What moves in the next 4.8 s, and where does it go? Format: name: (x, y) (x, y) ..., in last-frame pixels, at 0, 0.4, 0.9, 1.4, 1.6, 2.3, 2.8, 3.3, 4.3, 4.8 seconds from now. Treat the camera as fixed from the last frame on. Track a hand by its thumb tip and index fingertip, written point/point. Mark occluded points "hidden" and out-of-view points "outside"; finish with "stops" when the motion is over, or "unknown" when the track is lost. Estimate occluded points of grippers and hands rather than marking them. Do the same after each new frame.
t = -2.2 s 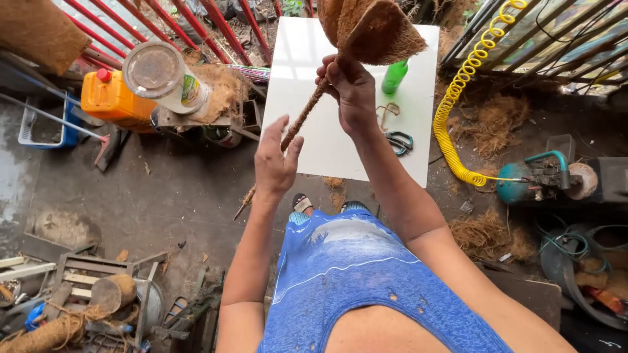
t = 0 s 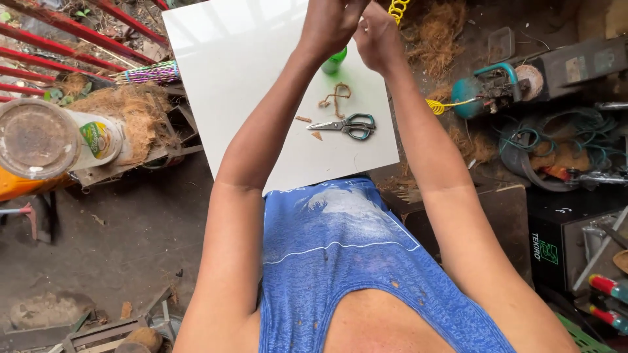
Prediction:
brown coconut-fiber flower on a twine-wrapped stem: hidden outside outside outside outside (352, 11) outside outside (318, 52) (285, 104)
small green bottle: (335, 61) (335, 61) (336, 63) (335, 64) (335, 63) (335, 60) (321, 62) (337, 76) (319, 126) (328, 160)
left hand: outside/(356, 3) (344, 27)/(350, 15) (347, 38)/(354, 22) (341, 43)/(349, 27) (342, 41)/(346, 29) (341, 53)/(345, 37) (343, 49)/(342, 46) (350, 41)/(353, 20) (313, 96)/(323, 94) (318, 158)/(322, 152)
right hand: (365, 24)/(357, 20) (346, 43)/(343, 33) (347, 37)/(345, 38) (350, 44)/(343, 33) (349, 46)/(342, 30) (340, 19)/(352, 23) (342, 25)/(345, 24) (345, 20)/(357, 20) (308, 85)/(308, 72) (333, 146)/(314, 131)

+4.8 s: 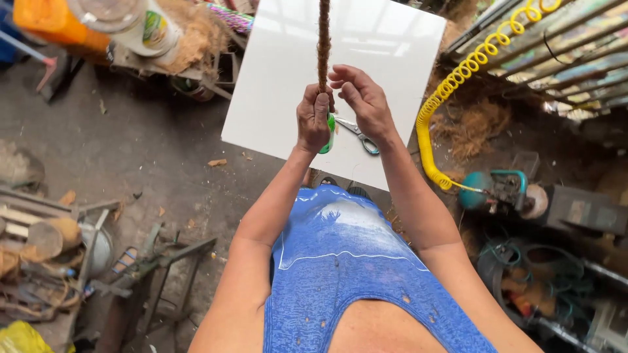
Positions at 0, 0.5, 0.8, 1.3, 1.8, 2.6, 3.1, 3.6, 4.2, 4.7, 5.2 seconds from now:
brown coconut-fiber flower on a twine-wrapped stem: (324, 29) (304, 70) (287, 79) (260, 60) (260, 56) (295, 55) (304, 55) (300, 25) (116, 81) outside outside
small green bottle: (329, 132) (313, 150) (303, 157) (287, 150) hidden hidden hidden (287, 128) hidden hidden hidden
left hand: (323, 96)/(330, 96) (305, 132)/(312, 123) (293, 125)/(300, 115) (275, 113)/(283, 107) (274, 107)/(277, 103) (278, 114)/(281, 107) (280, 116)/(287, 112) (288, 116)/(285, 114) (151, 208)/(164, 196) (7, 339)/(32, 306) outside
right hand: (342, 85)/(334, 69) (303, 120)/(300, 112) (287, 110)/(288, 102) (273, 105)/(265, 98) (260, 106)/(258, 98) (270, 111)/(271, 108) (274, 113)/(274, 106) (272, 118)/(271, 115) (174, 189)/(168, 188) (34, 312)/(34, 306) outside

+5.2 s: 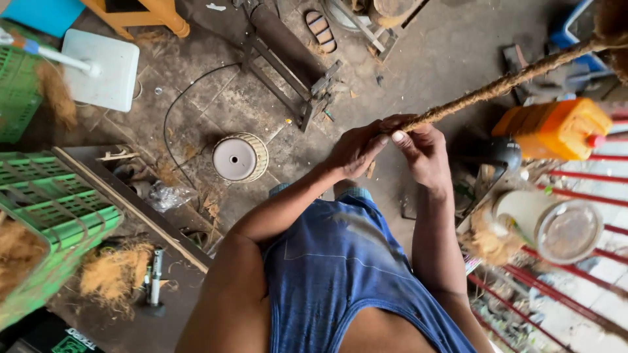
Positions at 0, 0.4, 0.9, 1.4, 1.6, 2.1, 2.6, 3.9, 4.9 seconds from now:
brown coconut-fiber flower on a twine-wrapped stem: (559, 61) outside outside outside outside outside outside outside outside
small green bottle: hidden hidden hidden (333, 62) (343, 53) outside hidden hidden hidden
left hand: (388, 132)/(390, 141) (435, 61)/(430, 79) (409, 66)/(408, 80) (324, 33)/(338, 25) (337, 20)/(351, 21) outside outside outside outside
right hand: (390, 132)/(388, 129) (431, 79)/(427, 67) (415, 59)/(417, 50) outside outside outside outside outside outside

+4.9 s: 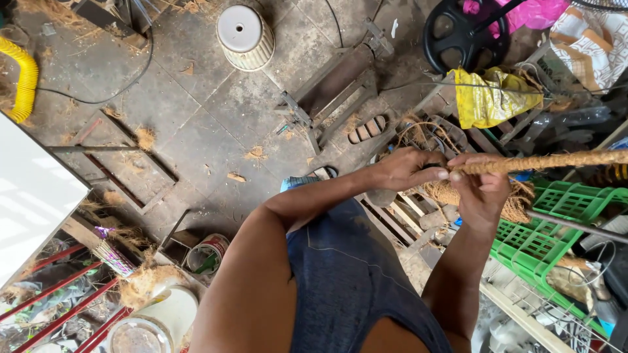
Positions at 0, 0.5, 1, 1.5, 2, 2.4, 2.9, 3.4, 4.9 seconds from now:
brown coconut-fiber flower on a twine-wrapped stem: (574, 159) (583, 173) (577, 175) outside outside outside outside outside outside
left hand: (445, 173)/(440, 177) (451, 175)/(446, 182) (446, 175)/(452, 179) (487, 295)/(468, 287) outside outside outside outside outside
right hand: (453, 172)/(464, 159) (459, 176)/(465, 165) (451, 177)/(462, 158) (484, 295)/(499, 294) outside outside outside outside outside

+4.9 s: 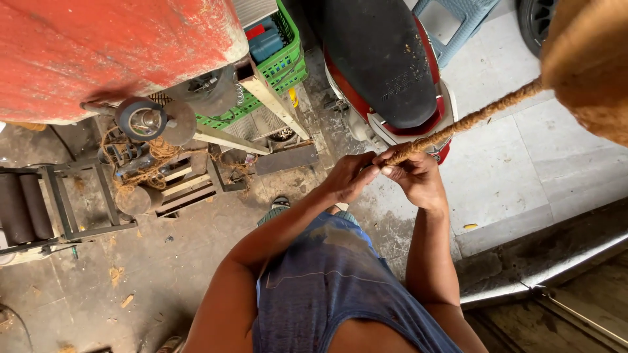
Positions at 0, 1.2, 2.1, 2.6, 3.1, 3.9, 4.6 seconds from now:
brown coconut-fiber flower on a twine-wrapped stem: (530, 89) (522, 53) (513, 56) (508, 50) (500, 48) (594, 113) outside
left hand: (378, 163)/(374, 174) (384, 146)/(381, 161) (384, 148)/(381, 163) (383, 146)/(380, 161) (376, 149)/(373, 162) (426, 162)/(414, 178) outside
right hand: (382, 168)/(382, 154) (390, 150)/(387, 123) (384, 153)/(379, 123) (379, 155)/(376, 124) (376, 152)/(369, 126) (429, 167)/(435, 151) outside

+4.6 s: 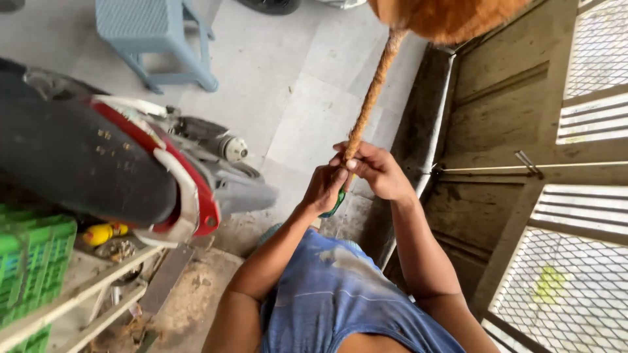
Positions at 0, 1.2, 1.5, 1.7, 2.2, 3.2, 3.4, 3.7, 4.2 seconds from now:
brown coconut-fiber flower on a twine-wrapped stem: (394, 41) outside outside outside outside outside outside outside (271, 123)
small green bottle: (336, 202) outside outside outside outside outside outside outside (305, 49)
left hand: (343, 168)/(344, 189) outside outside outside outside outside outside outside (307, 64)/(299, 91)
right hand: (345, 166)/(334, 161) outside outside outside outside outside outside outside (310, 55)/(309, 59)

